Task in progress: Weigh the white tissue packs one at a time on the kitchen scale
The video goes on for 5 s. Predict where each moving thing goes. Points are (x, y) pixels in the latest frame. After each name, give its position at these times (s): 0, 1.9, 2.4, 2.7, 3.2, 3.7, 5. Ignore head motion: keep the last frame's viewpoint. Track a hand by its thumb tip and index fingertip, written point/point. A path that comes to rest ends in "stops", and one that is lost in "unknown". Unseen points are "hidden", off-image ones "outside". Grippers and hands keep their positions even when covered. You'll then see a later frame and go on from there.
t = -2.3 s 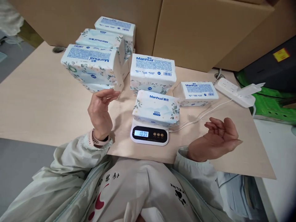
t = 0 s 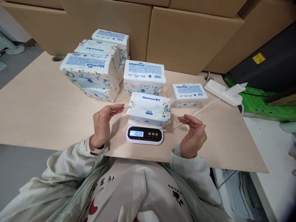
stack of two white tissue packs: (144, 77) hidden (150, 52) stops
white tissue pack: (89, 71) (89, 71) (89, 71) (87, 71) (147, 101) stops

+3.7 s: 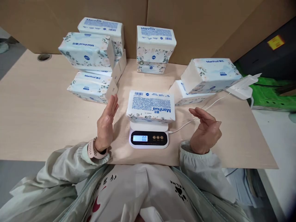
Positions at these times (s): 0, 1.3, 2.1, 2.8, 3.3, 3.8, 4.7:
white tissue pack: (151, 107) (151, 107) (151, 107) (147, 85) (149, 75) stops
white tissue pack: (92, 87) (92, 87) (92, 87) (92, 87) (92, 87) (97, 88) (152, 57)
left hand: (109, 116)/(114, 96) (105, 114)/(117, 101) (105, 113)/(118, 103) (116, 95)/(134, 82) (131, 81)/(130, 71) (59, 90)/(85, 87) (97, 105)/(115, 95)
right hand: (220, 120)/(196, 110) (233, 120)/(201, 114) (235, 121)/(200, 114) (168, 102)/(162, 84) (154, 77)/(155, 68) unknown

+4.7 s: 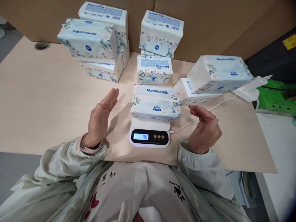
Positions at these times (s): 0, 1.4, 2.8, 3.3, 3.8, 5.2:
white tissue pack: (89, 40) (89, 40) (88, 40) (155, 107) stops
left hand: (98, 100)/(117, 91) (107, 104)/(121, 100) (39, 11)/(72, 23) (130, 125)/(130, 98) (106, 111)/(117, 94) (105, 107)/(116, 107)
right hand: (218, 118)/(193, 108) (216, 116)/(188, 114) unknown

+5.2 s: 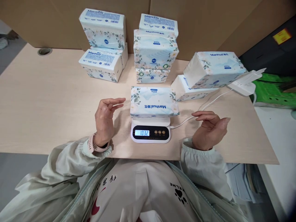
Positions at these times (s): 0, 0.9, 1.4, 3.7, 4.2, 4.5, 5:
white tissue pack: (101, 65) (101, 65) (101, 65) (76, 15) (157, 102) stops
right hand: (238, 119)/(197, 122) (244, 120)/(199, 122) (246, 118)/(200, 115) (119, 46)/(107, 27) (184, 115)/(177, 102) (215, 115)/(190, 109) (220, 114)/(191, 110)

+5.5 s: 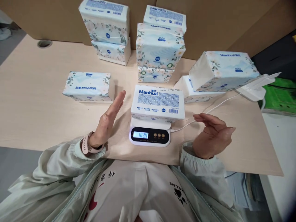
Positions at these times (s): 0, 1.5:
left hand: (104, 115)/(124, 93) (104, 116)/(127, 98)
right hand: (234, 126)/(200, 116) (218, 119)/(188, 113)

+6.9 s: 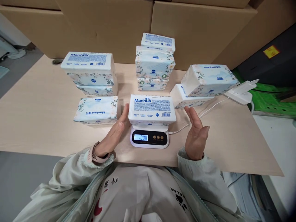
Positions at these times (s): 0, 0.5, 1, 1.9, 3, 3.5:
white tissue pack: (97, 110) (97, 110) (97, 110) (97, 110) (97, 110) (91, 112)
white tissue pack: (152, 110) (152, 110) (152, 110) hidden (76, 141) (82, 141)
right hand: (208, 126)/(190, 108) (210, 126)/(191, 108) (212, 127)/(192, 109) (207, 126)/(188, 110) (101, 178)/(104, 134) (107, 108)/(106, 101)

